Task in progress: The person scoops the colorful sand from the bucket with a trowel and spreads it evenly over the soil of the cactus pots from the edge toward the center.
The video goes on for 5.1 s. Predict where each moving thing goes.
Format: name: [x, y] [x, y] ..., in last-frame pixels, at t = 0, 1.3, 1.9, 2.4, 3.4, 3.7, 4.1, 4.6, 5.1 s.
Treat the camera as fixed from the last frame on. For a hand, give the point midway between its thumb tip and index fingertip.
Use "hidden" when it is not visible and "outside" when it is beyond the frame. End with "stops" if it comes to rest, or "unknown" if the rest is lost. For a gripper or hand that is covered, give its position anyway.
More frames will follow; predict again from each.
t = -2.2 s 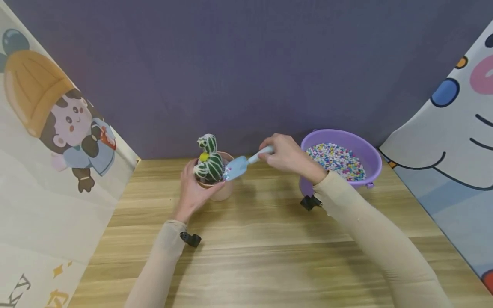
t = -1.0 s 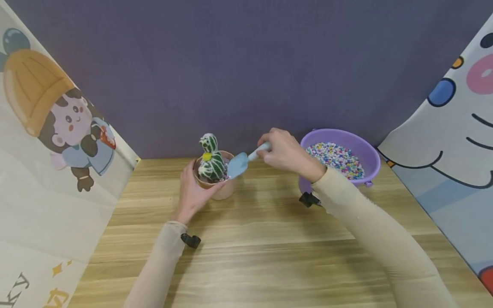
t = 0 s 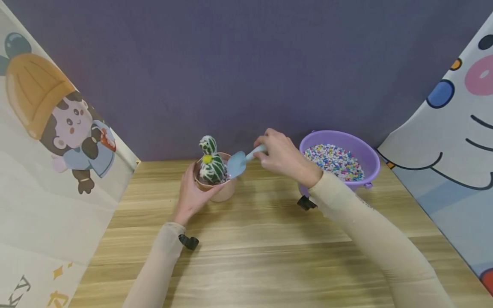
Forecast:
light blue trowel: [246, 159] [255, 158] [263, 155] [270, 152] [294, 150] [301, 151] [310, 150] [323, 148] [338, 148]
left hand: [211, 173] [207, 169] [208, 163] [207, 159] [215, 155] [223, 155] [237, 161] [255, 167] [271, 168]
right hand: [257, 151] [269, 149] [279, 147] [288, 145] [316, 146] [323, 147] [332, 146] [347, 146] [364, 147]

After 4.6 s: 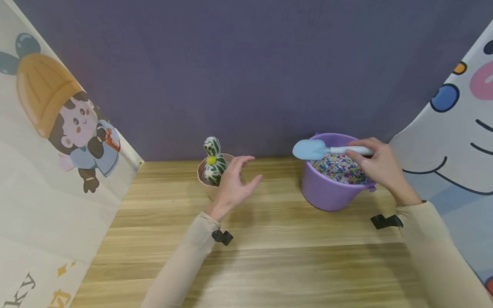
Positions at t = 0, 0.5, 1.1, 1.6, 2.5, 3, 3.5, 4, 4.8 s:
light blue trowel: [327, 150] [342, 151] [348, 156] [352, 161] [370, 159] [352, 160] [352, 161] [352, 162] [357, 156]
left hand: [260, 168] [275, 169] [302, 173] [315, 167] stops
right hand: [351, 148] [368, 149] [374, 155] [377, 160] [398, 156] [376, 158] [374, 158] [375, 159] [384, 155]

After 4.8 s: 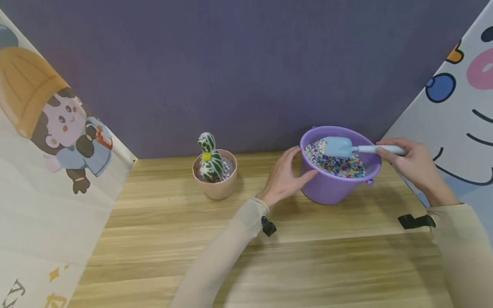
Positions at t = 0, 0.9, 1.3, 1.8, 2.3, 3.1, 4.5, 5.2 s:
light blue trowel: [355, 149] [347, 146] [340, 145] [331, 145] [321, 145] [306, 145] [274, 154] [262, 159]
left hand: [311, 159] [293, 165] [287, 167] [279, 166] [261, 160] [188, 157] [201, 169] [205, 170]
right hand: [382, 147] [375, 145] [368, 145] [357, 144] [346, 143] [331, 143] [295, 149] [281, 153]

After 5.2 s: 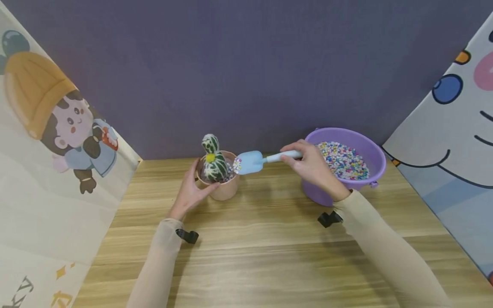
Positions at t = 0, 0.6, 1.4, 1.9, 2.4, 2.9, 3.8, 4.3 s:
left hand: [209, 171] [213, 171] [213, 171] [217, 171] [219, 170] [218, 170] [221, 168] [223, 169]
right hand: [284, 154] [276, 156] [274, 154] stops

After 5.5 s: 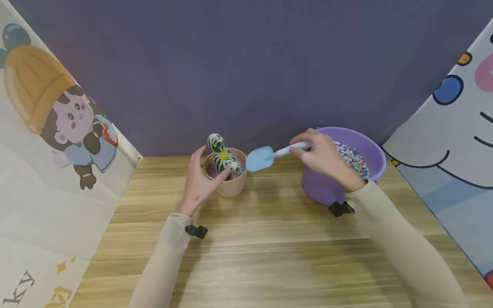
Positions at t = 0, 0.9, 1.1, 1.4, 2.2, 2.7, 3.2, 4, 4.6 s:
light blue trowel: [275, 155] [295, 149] [300, 149] [307, 147] [327, 145] [339, 145] [349, 151] [380, 154] [350, 157]
left hand: [218, 158] [225, 148] [228, 147] [234, 147] [273, 153] [295, 171] [308, 167] [316, 159] [317, 158]
right hand: [294, 147] [316, 143] [322, 143] [330, 142] [352, 140] [365, 142] [376, 148] [409, 151] [374, 154]

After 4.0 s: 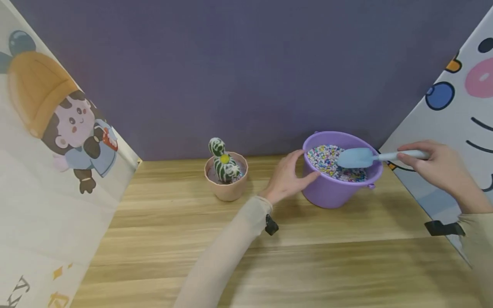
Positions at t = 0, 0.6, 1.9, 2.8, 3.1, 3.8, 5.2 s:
light blue trowel: [377, 157] [347, 160] [355, 154] [346, 152] [343, 151] [324, 155] [283, 166]
left hand: [315, 162] [315, 161] [315, 162] [297, 166] [283, 170] [246, 175] [215, 174]
right hand: [404, 153] [371, 157] [382, 153] [374, 150] [369, 150] [349, 152] [305, 161]

